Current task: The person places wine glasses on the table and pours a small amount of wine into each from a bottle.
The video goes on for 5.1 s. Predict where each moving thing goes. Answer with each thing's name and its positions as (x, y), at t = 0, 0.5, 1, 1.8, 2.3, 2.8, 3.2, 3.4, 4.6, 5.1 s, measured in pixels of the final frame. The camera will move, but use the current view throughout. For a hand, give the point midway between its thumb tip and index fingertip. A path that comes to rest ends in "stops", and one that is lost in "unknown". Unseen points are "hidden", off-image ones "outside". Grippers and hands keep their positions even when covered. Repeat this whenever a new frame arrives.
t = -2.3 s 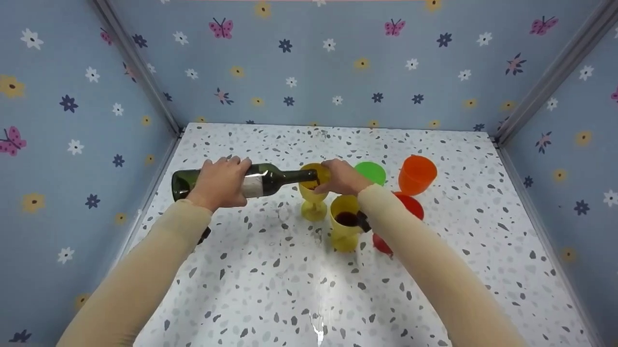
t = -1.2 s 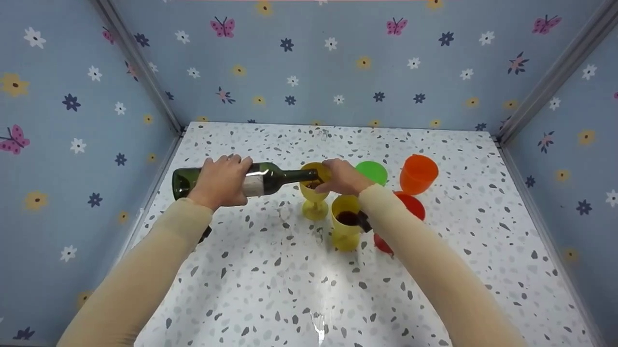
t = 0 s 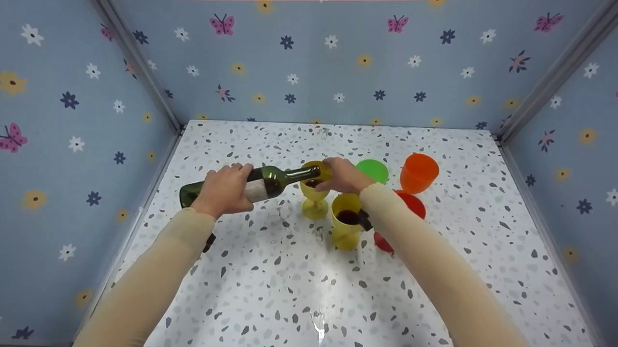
green wine bottle: (250, 186) (239, 191) (223, 201) (241, 194) (260, 183) (285, 175) (291, 171) (294, 169) (296, 168) (299, 167)
left hand: (244, 184) (234, 189) (218, 197) (237, 192) (256, 181) (278, 173) (284, 168) (286, 168) (289, 164) (290, 163)
right hand: (313, 172) (313, 171) (312, 171) (352, 157) (364, 168) stops

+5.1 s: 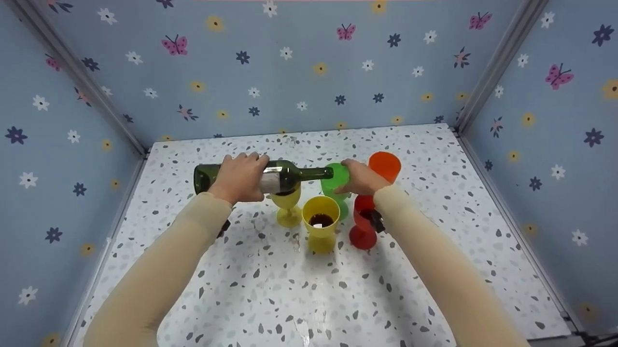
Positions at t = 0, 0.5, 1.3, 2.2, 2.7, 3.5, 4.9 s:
left hand: (256, 175) (257, 175) (259, 174) (260, 173) (263, 173) (266, 171) (268, 170)

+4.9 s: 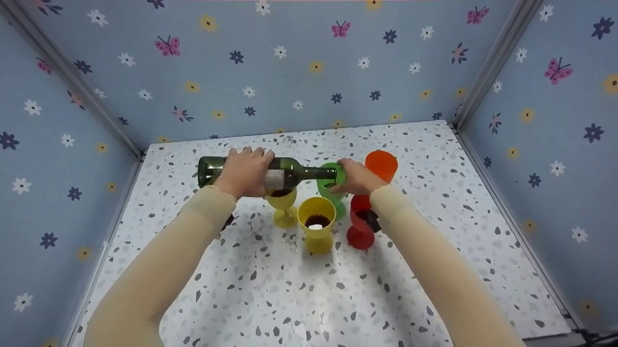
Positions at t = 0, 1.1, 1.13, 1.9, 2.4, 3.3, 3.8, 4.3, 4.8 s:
green wine bottle: (269, 173) (269, 171) (269, 171) (278, 167) (285, 166) (305, 163) (309, 162) stops
left hand: (263, 172) (265, 171) (265, 171) (272, 165) (280, 164) (298, 159) (301, 160) stops
right hand: (327, 173) (329, 169) (329, 168) (368, 153) (371, 162) (368, 165) stops

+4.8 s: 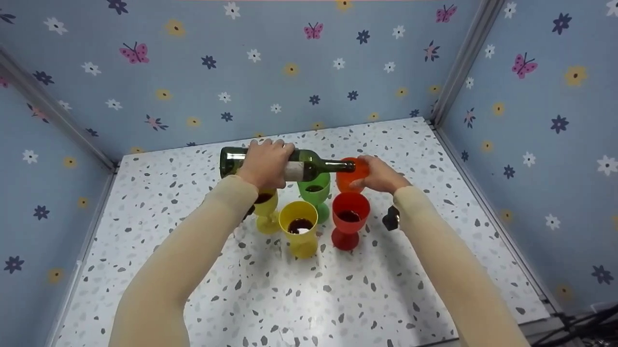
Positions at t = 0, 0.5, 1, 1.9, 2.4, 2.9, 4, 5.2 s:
green wine bottle: (290, 165) (291, 165) (293, 165) (293, 163) (294, 162) (294, 158) (298, 150) (300, 146)
left hand: (282, 163) (286, 162) (287, 163) (287, 162) (287, 159) (288, 155) (294, 148) (297, 143)

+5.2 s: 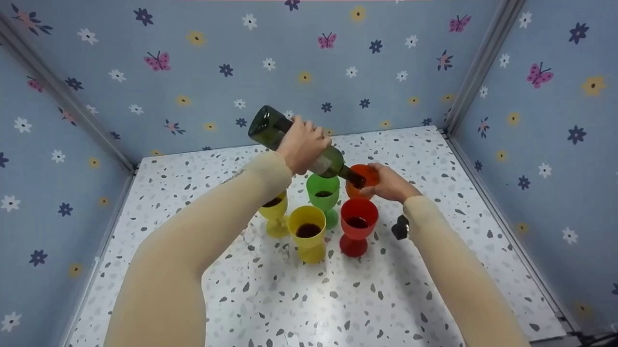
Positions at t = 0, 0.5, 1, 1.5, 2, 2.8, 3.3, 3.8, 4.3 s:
green wine bottle: (311, 151) (308, 150) (309, 147) (301, 146) (294, 147) (266, 160) (253, 169) (217, 174) (195, 201)
left hand: (308, 148) (305, 147) (309, 144) (300, 143) (291, 144) (260, 159) (247, 168) (212, 177) (197, 201)
right hand: (358, 174) (357, 175) (358, 175) (358, 174) (357, 175) (358, 174) (358, 173) (365, 164) (382, 178)

